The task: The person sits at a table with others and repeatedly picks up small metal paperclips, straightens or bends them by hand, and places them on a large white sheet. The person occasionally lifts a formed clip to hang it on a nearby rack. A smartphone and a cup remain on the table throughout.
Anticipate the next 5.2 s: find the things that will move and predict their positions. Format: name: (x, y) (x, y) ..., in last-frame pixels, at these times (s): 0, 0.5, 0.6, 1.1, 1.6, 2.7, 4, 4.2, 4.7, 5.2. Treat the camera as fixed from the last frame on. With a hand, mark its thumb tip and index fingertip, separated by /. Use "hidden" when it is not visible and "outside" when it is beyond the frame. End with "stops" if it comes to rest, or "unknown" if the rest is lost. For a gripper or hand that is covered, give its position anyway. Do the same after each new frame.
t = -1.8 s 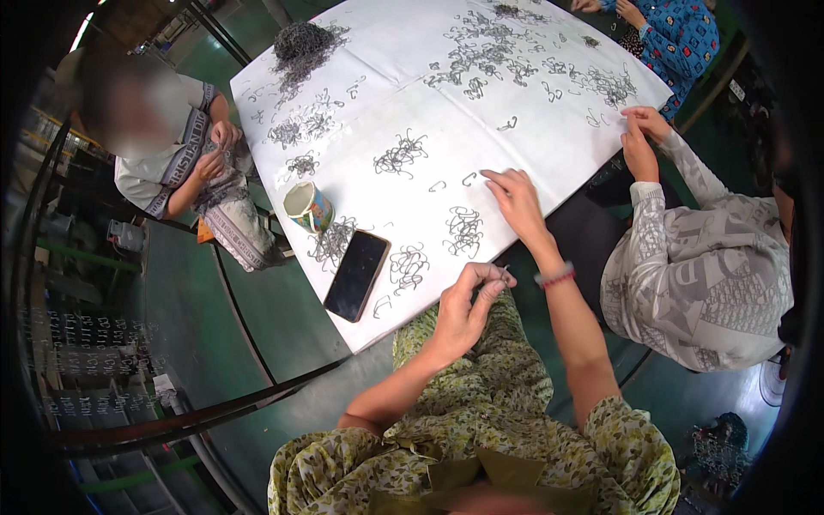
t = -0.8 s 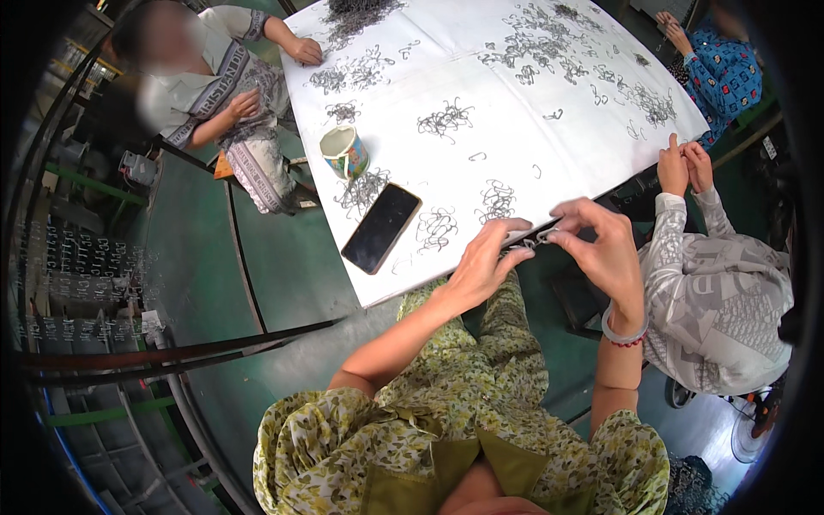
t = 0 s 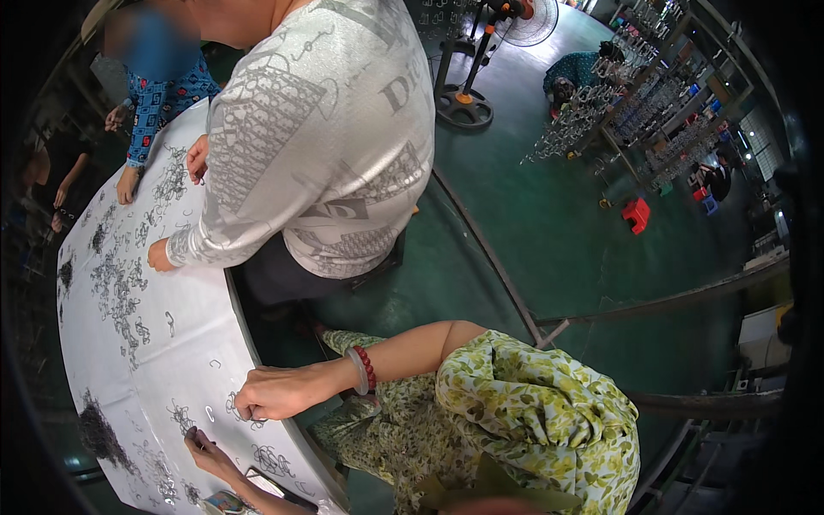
chain of linked metal hooks: (194, 438) (253, 432) (253, 435) (267, 413) (255, 415) (245, 407) (253, 403) (255, 406) (240, 408) (255, 405)
small metal hook: (206, 409) (206, 409) (206, 409) (206, 409) (206, 409) (226, 414) hidden hidden hidden hidden
small metal hook: (170, 322) (170, 322) (170, 322) (170, 322) (170, 322) (170, 322) (170, 322) (170, 322) (170, 322) (173, 344)
left hand: (197, 432)/(194, 430) (258, 439)/(254, 439) (262, 438)/(257, 438) (272, 419)/(266, 421) (263, 421)/(258, 426) (258, 411)/(243, 413) (226, 411)/(224, 409) (231, 402)/(227, 403) (240, 413)/(240, 413) (260, 411)/(253, 412)
right hand: (260, 414)/(250, 415) (261, 421)/(253, 419) (262, 423)/(251, 422) (272, 407)/(264, 409) (220, 389)/(207, 390) (238, 403)/(208, 384) (241, 386)/(220, 365) (250, 390)/(229, 373) (189, 336)/(172, 335) (166, 340)/(166, 339)

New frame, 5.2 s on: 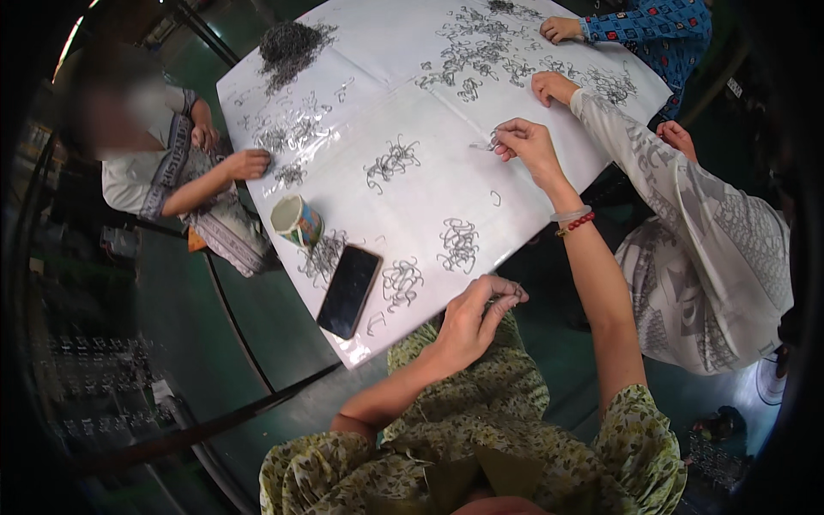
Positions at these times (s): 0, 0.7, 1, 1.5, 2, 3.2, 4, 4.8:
chain of linked metal hooks: (518, 292) (520, 313) (521, 315) (521, 312) (514, 287) (345, 160) (555, 306) (560, 297)
small metal hook: (491, 143) (485, 157) (489, 160) (504, 146) (514, 236) (506, 265) (589, 270) hidden
left hand: (511, 298)/(508, 290) (510, 325)/(509, 316) (510, 323)/(508, 313) (513, 322)/(509, 315) (507, 299)/(502, 291) (358, 168)/(356, 161) (577, 285)/(577, 273) (602, 279)/(604, 270)
right hand: (495, 135)/(492, 133) (485, 150)/(486, 148) (491, 155)/(492, 155) (509, 148)/(509, 148) (524, 244)/(522, 243) (512, 276)/(511, 274) (588, 291)/(590, 285) (591, 280)/(621, 266)

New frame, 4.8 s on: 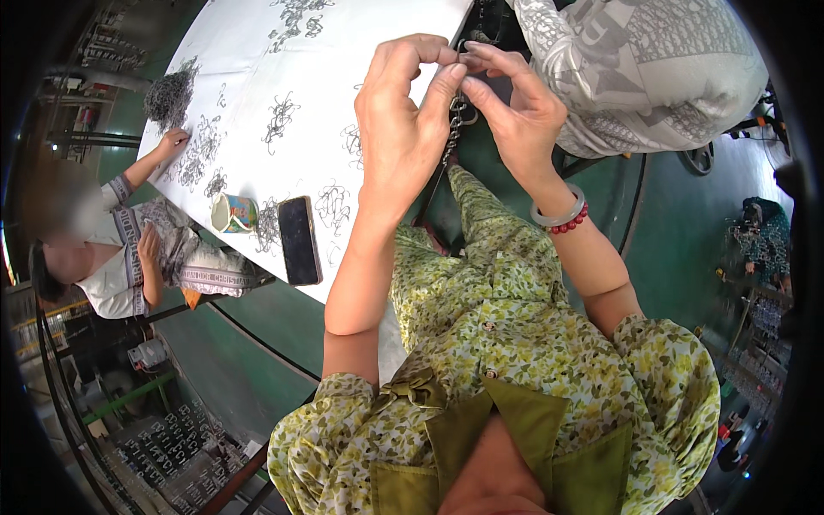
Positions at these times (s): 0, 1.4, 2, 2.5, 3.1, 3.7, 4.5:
left hand: (452, 68)/(446, 58) (435, 159)/(439, 149) (431, 157)/(434, 147) (427, 156)/(429, 147) (353, 140)/(346, 124) (309, 196)/(296, 182) (303, 208)/(288, 192)

